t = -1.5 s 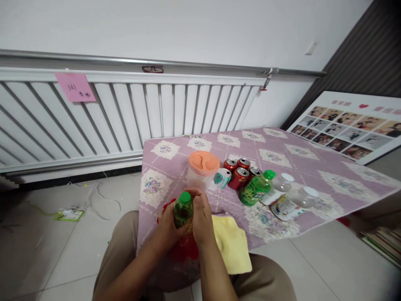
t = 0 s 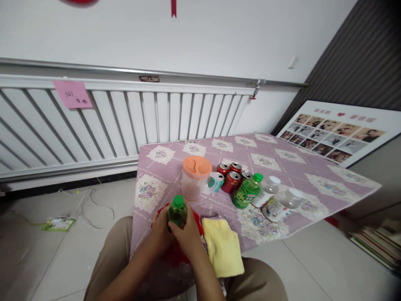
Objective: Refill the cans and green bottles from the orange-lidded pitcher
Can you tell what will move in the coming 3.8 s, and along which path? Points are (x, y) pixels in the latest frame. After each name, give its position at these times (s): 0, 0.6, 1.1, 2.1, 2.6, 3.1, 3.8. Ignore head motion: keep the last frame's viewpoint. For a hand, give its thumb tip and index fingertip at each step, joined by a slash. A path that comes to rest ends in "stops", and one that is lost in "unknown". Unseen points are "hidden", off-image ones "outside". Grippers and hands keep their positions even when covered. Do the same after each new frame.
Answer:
green bottle with green cap: (178, 215) (182, 213) (177, 217) hidden hidden (159, 210) (187, 226)
yellow cloth: (223, 246) (223, 246) (223, 246) (202, 258) (190, 264) (216, 272) (223, 240)

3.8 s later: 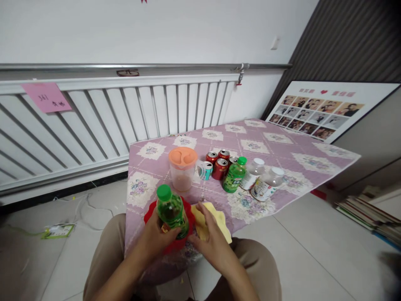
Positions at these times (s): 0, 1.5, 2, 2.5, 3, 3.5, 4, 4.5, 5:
green bottle with green cap: (172, 213) (254, 187) (252, 186) (248, 186) stops
yellow cloth: (212, 222) (209, 225) (209, 225) (209, 225) (209, 225) (209, 225) (209, 225) (203, 222) (234, 213)
left hand: (179, 225)/(172, 206) (160, 248)/(154, 218) (162, 247)/(155, 218) (157, 241)/(149, 213) (151, 216)/(147, 203) (150, 218)/(150, 204) (146, 223)/(150, 206) (146, 223)/(149, 206) (148, 219)/(150, 207)
right hand: (191, 233)/(198, 203) (239, 193)/(254, 191) (239, 196)/(257, 192) (240, 207)/(259, 204) (202, 227)/(204, 211) (202, 226)/(205, 211) (200, 225)/(205, 210) (204, 223)/(204, 211) (232, 209)/(237, 200)

